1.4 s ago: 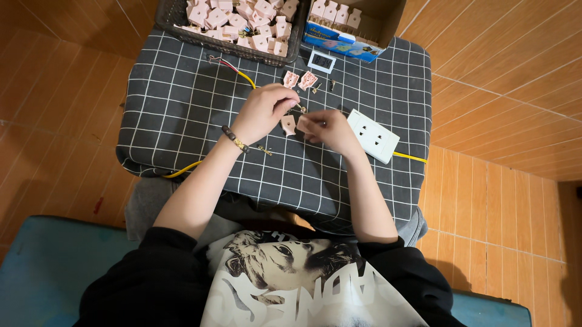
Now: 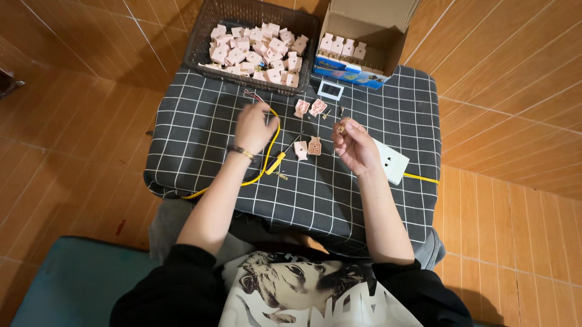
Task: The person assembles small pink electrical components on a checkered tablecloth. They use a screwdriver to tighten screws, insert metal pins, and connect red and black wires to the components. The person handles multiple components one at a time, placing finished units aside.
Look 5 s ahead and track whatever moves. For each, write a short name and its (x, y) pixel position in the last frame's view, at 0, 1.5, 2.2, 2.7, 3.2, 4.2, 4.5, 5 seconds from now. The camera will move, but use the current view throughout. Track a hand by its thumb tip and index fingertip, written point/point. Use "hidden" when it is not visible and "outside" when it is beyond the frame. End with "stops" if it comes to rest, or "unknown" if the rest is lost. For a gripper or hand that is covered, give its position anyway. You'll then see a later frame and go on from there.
yellow cable with red and white wires: (270, 150) (301, 189) (301, 186) (298, 179) (292, 149) (242, 186) (241, 187) (209, 205)
brass plug pin: (341, 129) (325, 141) (330, 138) (338, 133) (348, 129) (334, 134) stops
left hand: (274, 121)/(269, 108) (321, 133)/(318, 129) (309, 128)/(318, 131) (321, 145)/(321, 132) (317, 135)/(323, 130) (320, 146)/(322, 148) stops
right hand: (346, 126)/(340, 122) (324, 144)/(322, 143) (330, 139)/(329, 140) (340, 133)/(337, 132) (352, 128)/(351, 125) (333, 137)/(338, 133) stops

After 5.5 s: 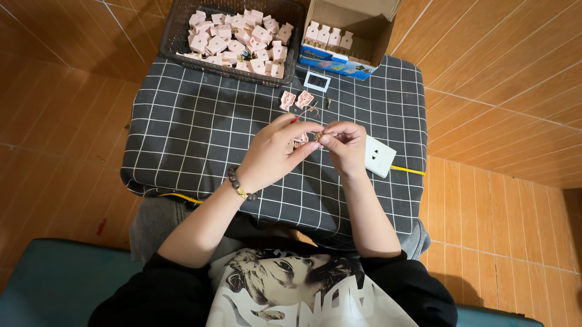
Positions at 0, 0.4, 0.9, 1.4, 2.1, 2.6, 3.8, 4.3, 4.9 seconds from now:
yellow cable with red and white wires: (193, 200) (194, 199) (192, 199) (193, 199) (225, 182) (192, 200) stops
left hand: (312, 144)/(321, 129) (311, 142)/(311, 133) (307, 134)/(306, 136) (306, 131)/(307, 128) (306, 132)/(305, 133) (305, 134)/(302, 137) (308, 133)/(308, 134) (310, 139)/(309, 142) (311, 134)/(312, 134)

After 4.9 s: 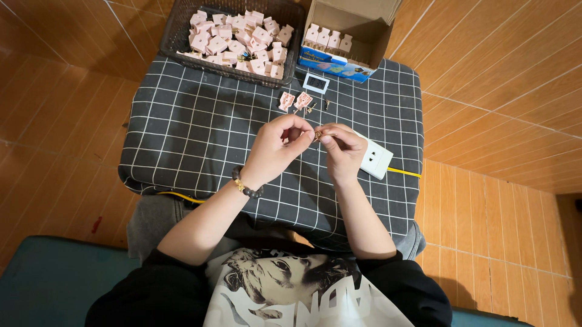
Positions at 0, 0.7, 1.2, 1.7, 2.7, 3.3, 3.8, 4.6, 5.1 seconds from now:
yellow cable with red and white wires: (195, 200) (194, 201) (227, 185) (224, 182) (220, 177) (221, 179) (280, 158) (187, 192) (187, 193)
brass plug pin: (319, 134) (318, 137) (314, 135) (317, 135) (322, 140) (322, 136) (338, 121) (323, 106) (323, 108)
left hand: (311, 134)/(312, 134) (309, 132)/(312, 133) (306, 136)/(304, 138) (310, 141)/(309, 138) (310, 142)/(312, 147) (308, 137)/(310, 141) (304, 125)/(306, 117) (286, 110)/(289, 108) (286, 110)/(288, 108)
right hand: (320, 136)/(323, 134) (317, 138)/(319, 136) (315, 134)/(318, 132) (319, 134)/(321, 131) (327, 137)/(328, 131) (316, 140)/(317, 132) (332, 125)/(331, 117) (312, 139)/(309, 128) (281, 156)/(282, 134)

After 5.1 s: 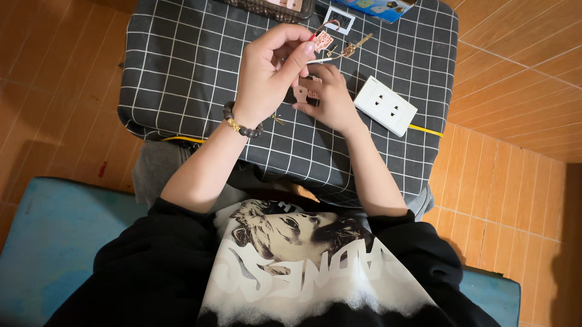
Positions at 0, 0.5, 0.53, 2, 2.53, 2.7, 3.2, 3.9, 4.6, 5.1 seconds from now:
yellow cable with red and white wires: (195, 141) (194, 139) (195, 140) (196, 136) (199, 137) (199, 137) (203, 137) (222, 129) (222, 117) (225, 119)
brass plug pin: (356, 46) (356, 48) (356, 49) (352, 109) (338, 128) (335, 131) (320, 133) (326, 132) (334, 108) (330, 107)
brass plug pin: (277, 119) (277, 119) (278, 118) (353, 60) (352, 76) (350, 79) (343, 85) (341, 74) (337, 63) (331, 64)
left hand: (311, 46)/(312, 44) (311, 46)/(316, 45) (312, 47)/(315, 46) (325, 73)/(333, 71) (326, 73)/(334, 75) (328, 75)/(334, 78) (328, 76)/(333, 81) (323, 71)/(332, 67) (342, 79)/(331, 58) (333, 73)/(329, 59)
right hand: (294, 106)/(297, 82) (277, 114)/(282, 101) (274, 119)/(279, 105) (355, 64)/(366, 47) (360, 71)/(367, 62) (357, 74)/(363, 71) (348, 81)/(354, 76) (343, 64)/(351, 58) (341, 54)/(349, 48) (334, 56)/(342, 52)

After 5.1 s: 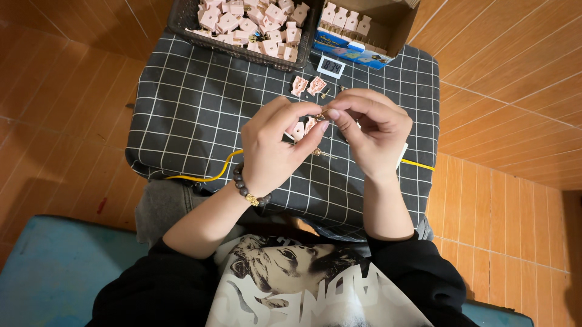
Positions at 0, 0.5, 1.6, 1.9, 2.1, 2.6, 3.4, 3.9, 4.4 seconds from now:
right hand: (326, 108)/(332, 105) (326, 108)/(332, 105) (328, 110)/(334, 107) (331, 107)/(335, 104) (334, 106)/(338, 105) (329, 110)/(336, 92) (324, 114)/(319, 106) (323, 112)/(327, 109) (326, 111)/(328, 114)

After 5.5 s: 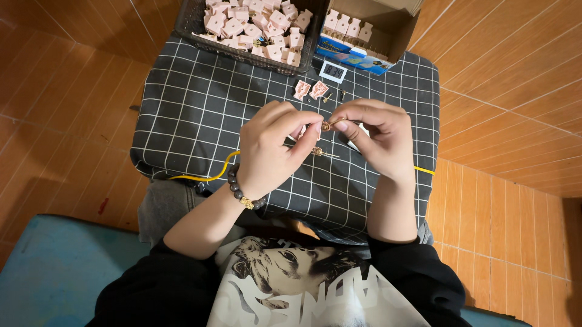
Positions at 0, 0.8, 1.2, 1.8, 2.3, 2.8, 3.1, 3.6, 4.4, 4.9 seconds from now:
yellow cable with red and white wires: (226, 166) (221, 164) (212, 161) (220, 162) (222, 169) stops
brass plug pin: (323, 153) (322, 157) (320, 159) (322, 158) (324, 145) (326, 131) (326, 132) (325, 134) (330, 133) (335, 139)
brass plug pin: (329, 124) (330, 129) (327, 123) (329, 115) stops
right hand: (333, 119)/(333, 122) (330, 121)/(330, 127) (328, 118)/(329, 120) (324, 115)/(333, 116) (322, 115)/(330, 114) (324, 115)/(331, 113) (323, 116)/(332, 113) (320, 116)/(329, 115) (324, 110)/(329, 110) (330, 113)/(337, 116)

